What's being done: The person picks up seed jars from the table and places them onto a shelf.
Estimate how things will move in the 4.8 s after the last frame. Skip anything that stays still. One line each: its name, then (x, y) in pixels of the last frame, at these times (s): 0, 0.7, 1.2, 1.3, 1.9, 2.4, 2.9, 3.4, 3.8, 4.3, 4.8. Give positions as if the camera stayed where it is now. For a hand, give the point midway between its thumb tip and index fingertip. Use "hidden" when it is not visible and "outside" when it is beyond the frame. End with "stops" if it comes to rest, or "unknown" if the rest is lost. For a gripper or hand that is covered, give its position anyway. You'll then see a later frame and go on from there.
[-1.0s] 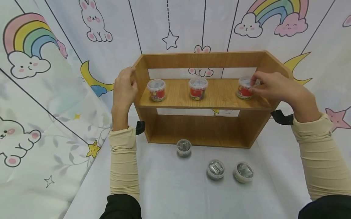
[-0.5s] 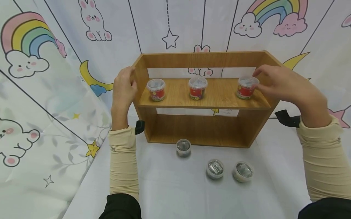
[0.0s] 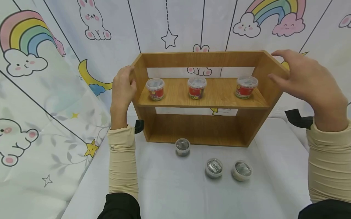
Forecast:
left hand: (135, 73) (135, 73) (135, 73) (134, 73) (136, 72) (136, 80) (140, 94) (148, 106) (155, 117) (162, 130) (167, 140)
right hand: (275, 66) (279, 73) (281, 76) stops

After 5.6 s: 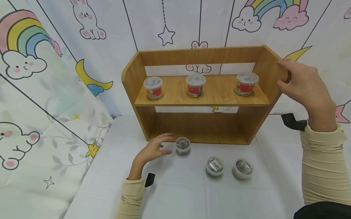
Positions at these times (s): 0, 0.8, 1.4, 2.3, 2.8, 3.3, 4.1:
small clear seed jar with pale label: (183, 145) (183, 145) (183, 145) (182, 145) (179, 145) (173, 142) (164, 137)
left hand: (174, 147) (178, 150) (180, 149) (179, 150) (176, 150) (171, 146) (162, 143)

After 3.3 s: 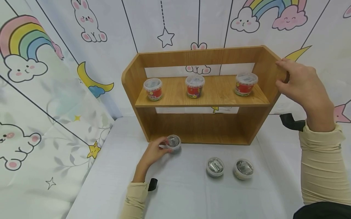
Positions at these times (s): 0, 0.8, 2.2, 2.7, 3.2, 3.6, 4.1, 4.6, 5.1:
small clear seed jar with pale label: (173, 143) (164, 138) (162, 136) (162, 135) (163, 131) stops
left hand: (172, 147) (162, 143) (159, 138) (165, 146) (167, 145) (168, 144) (169, 144) (170, 145) (176, 148)

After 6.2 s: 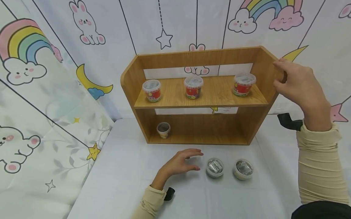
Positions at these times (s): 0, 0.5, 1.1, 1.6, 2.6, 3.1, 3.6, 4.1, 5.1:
clear seed jar with silvery lid: (215, 167) (215, 167) (215, 167) (215, 167) (215, 167) (212, 164) (206, 155) (199, 148) (191, 142)
left hand: (203, 164) (209, 170) (213, 172) (213, 169) (212, 171) (209, 169) (203, 160) (197, 151) (190, 147)

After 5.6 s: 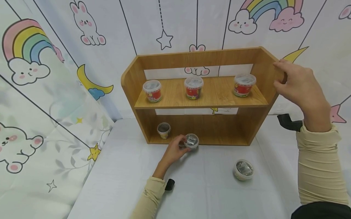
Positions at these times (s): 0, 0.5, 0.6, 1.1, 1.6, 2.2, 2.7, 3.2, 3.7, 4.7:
clear seed jar with silvery lid: (191, 142) (191, 140) (192, 140) (192, 137) (193, 135) (192, 132) stops
left hand: (190, 146) (190, 145) (190, 145) (192, 145) (194, 148) (198, 150) (199, 150) (200, 151) (209, 157) (227, 169)

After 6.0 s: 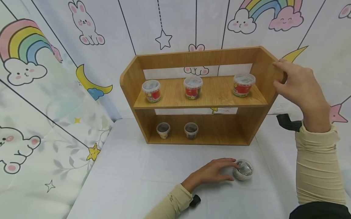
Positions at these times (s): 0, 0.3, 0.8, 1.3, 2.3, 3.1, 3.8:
clear seed jar with silvery lid: (243, 170) (243, 170) (243, 170) (241, 166) (239, 156) (239, 146) (236, 143)
left hand: (238, 175) (240, 174) (240, 174) (239, 171) (238, 160) (237, 152) (235, 148)

